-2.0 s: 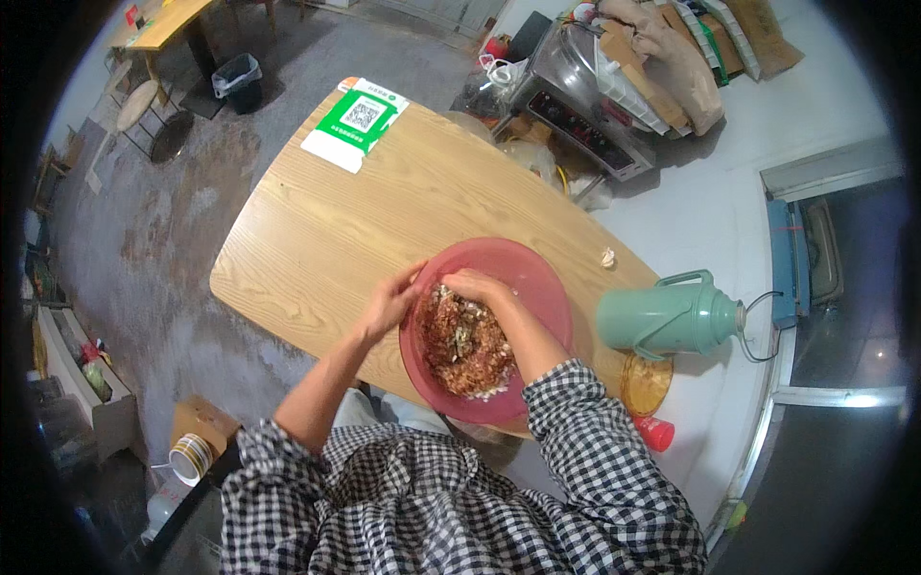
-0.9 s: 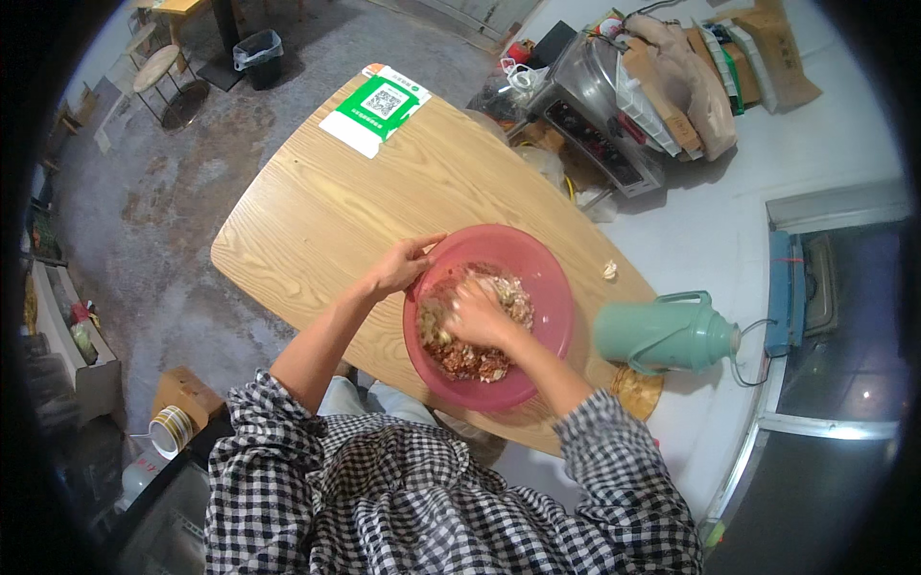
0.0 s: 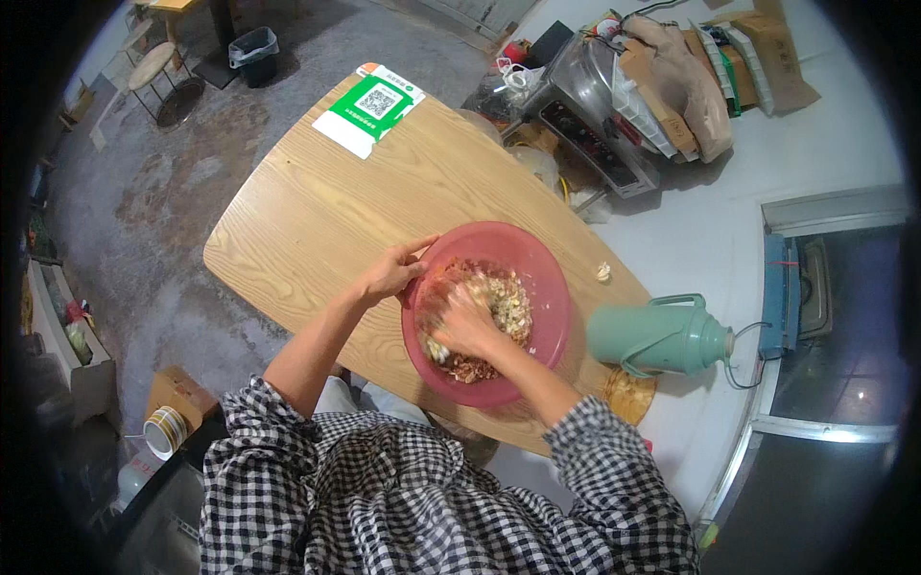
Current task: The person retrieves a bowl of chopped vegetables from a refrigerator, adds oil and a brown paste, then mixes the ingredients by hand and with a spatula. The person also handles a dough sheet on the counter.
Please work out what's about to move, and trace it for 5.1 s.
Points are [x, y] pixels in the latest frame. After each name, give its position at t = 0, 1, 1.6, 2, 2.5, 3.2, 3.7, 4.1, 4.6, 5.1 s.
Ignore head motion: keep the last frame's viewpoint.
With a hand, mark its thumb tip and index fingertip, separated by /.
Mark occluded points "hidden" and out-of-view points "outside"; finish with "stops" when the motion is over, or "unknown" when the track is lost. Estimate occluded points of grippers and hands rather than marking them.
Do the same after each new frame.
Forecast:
left hand: [425, 265]/[435, 239] [424, 277]/[430, 250] [423, 289]/[425, 262] [423, 274]/[426, 247] [421, 300]/[421, 270] [409, 291]/[411, 256] [404, 299]/[405, 266] [401, 314]/[397, 280] [413, 267]/[418, 241] [403, 319]/[393, 285]
right hand: [447, 324]/[447, 310] [460, 333]/[459, 327] [486, 249]/[476, 263] [464, 314]/[459, 303] [472, 253]/[466, 259] [458, 339]/[453, 307] [440, 293]/[449, 285] [458, 320]/[458, 309] [420, 309]/[434, 304] [454, 322]/[449, 315]

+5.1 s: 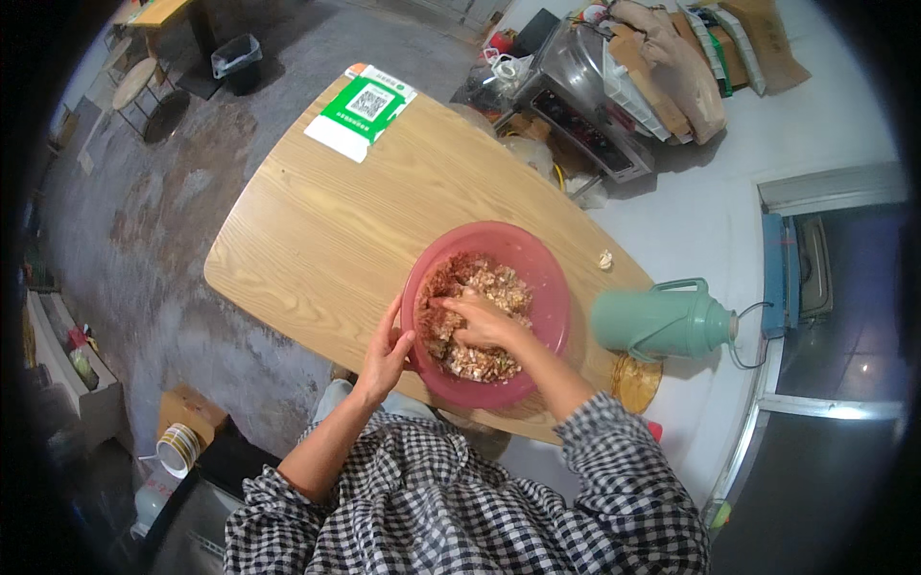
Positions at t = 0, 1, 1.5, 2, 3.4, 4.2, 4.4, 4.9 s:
left hand: [413, 324]/[401, 290] [409, 318]/[402, 283] [419, 265]/[423, 241] [414, 319]/[406, 285] [408, 313]/[404, 276] [412, 291]/[412, 258] [413, 269]/[422, 241] [405, 324]/[397, 292]
right hand: [463, 320]/[457, 313] [474, 326]/[459, 304] [444, 345]/[444, 326] [482, 314]/[477, 298] [427, 326]/[439, 281] [440, 239]/[435, 247] [449, 347]/[440, 323] [477, 307]/[474, 279]

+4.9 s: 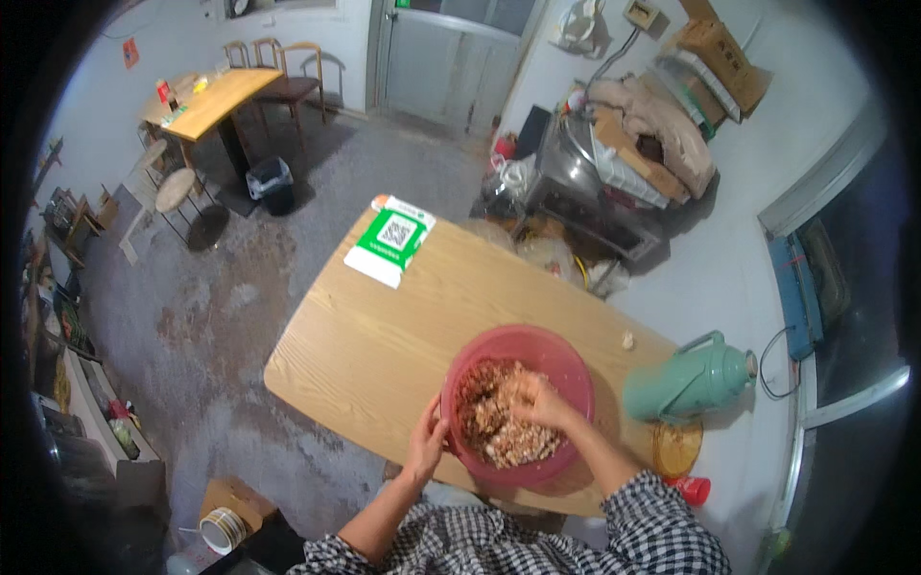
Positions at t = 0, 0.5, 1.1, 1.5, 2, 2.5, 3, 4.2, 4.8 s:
left hand: [447, 422]/[438, 396] [454, 367]/[458, 351] [447, 406]/[442, 385] [451, 369]/[457, 356] [445, 422]/[437, 396] [450, 371]/[453, 353] [444, 414]/[440, 390] [437, 404]/[435, 382] [438, 431]/[427, 405]
right hand: [511, 402]/[507, 379] [492, 443]/[484, 424] [481, 362]/[480, 367] [494, 437]/[493, 431] [516, 373]/[516, 364] [484, 436]/[481, 428] [503, 370]/[506, 372] [470, 377]/[473, 372] [498, 437]/[487, 429]

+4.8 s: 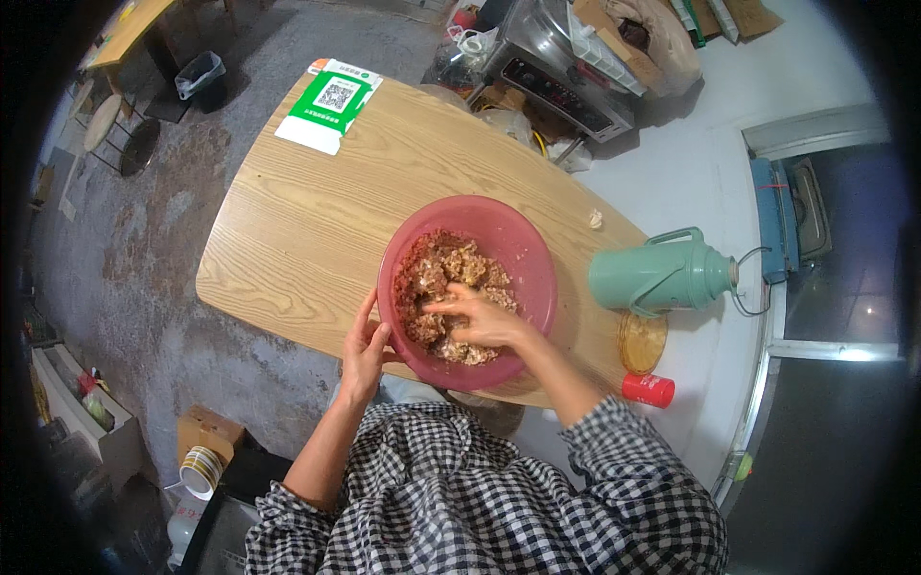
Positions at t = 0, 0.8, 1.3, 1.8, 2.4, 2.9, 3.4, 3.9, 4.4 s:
pink plastic basin: [468, 292] [470, 282] [475, 274] [475, 278] [468, 283] [467, 282] [469, 277] [468, 274] [465, 268]
left hand: [390, 321]/[375, 290] [390, 241]/[383, 221] [396, 276]/[388, 251] [396, 249]/[393, 217] [387, 298]/[373, 261] [389, 295]/[375, 260] [390, 289]/[378, 253] [389, 285]/[375, 250] [390, 281]/[378, 246]
right hand: [458, 322]/[445, 314] [445, 288]/[449, 290] [421, 226]/[427, 246] [458, 307]/[447, 295] [416, 280]/[421, 246] [449, 309]/[441, 289] [413, 300]/[417, 286] [452, 276]/[459, 263] [394, 264]/[400, 267]

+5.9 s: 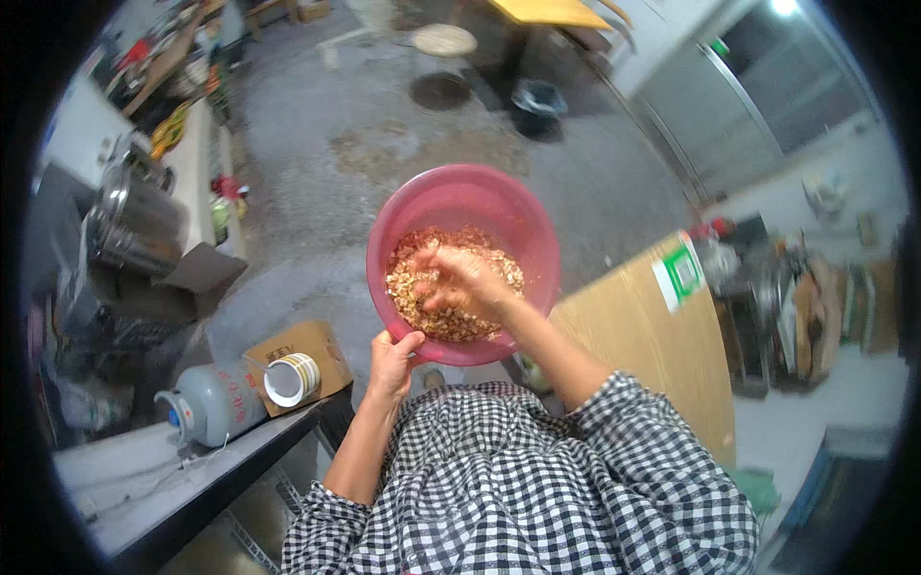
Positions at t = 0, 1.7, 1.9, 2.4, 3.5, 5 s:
pink plastic basin: [462, 264] [93, 366] [92, 379] [77, 415] hidden hidden
minced meat and vegetable filling: [452, 286] [99, 366] [97, 380] [82, 418] hidden hidden
left hand: [419, 333]/[421, 323] [135, 380]/[138, 385] [128, 397]/[130, 401] [105, 423]/[108, 424] [122, 529]/[125, 532] unknown
right hand: [442, 262]/[426, 263] [93, 374]/[100, 380] [91, 387]/[98, 391] [69, 405]/[73, 409] unknown

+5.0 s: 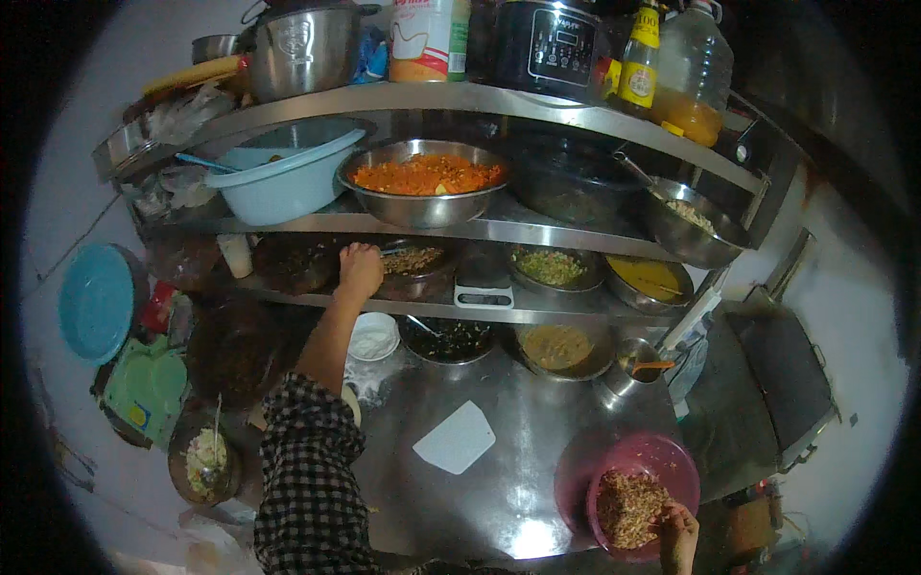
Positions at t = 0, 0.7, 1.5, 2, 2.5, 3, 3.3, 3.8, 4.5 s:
blue-handled spatula: [390, 249] [371, 258] [639, 517] [620, 511] [627, 509] [601, 507] [615, 522] [635, 517] [598, 506]
left hand: [375, 262]/[374, 258] [341, 281]/[338, 278] [599, 552]/[604, 534] [581, 543]/[591, 524] [583, 545]/[591, 525] [563, 537]/[572, 519] [572, 542]/[583, 525] [592, 548]/[597, 534] [565, 538]/[568, 523]
right hand: [684, 510]/[671, 504] [628, 483]/[615, 483] [684, 463]/[648, 454] [680, 483]/[639, 476] [697, 475]/[660, 466] [705, 469]/[667, 450] [692, 462]/[653, 443] [669, 502]/[632, 483] [629, 533]/[614, 521]

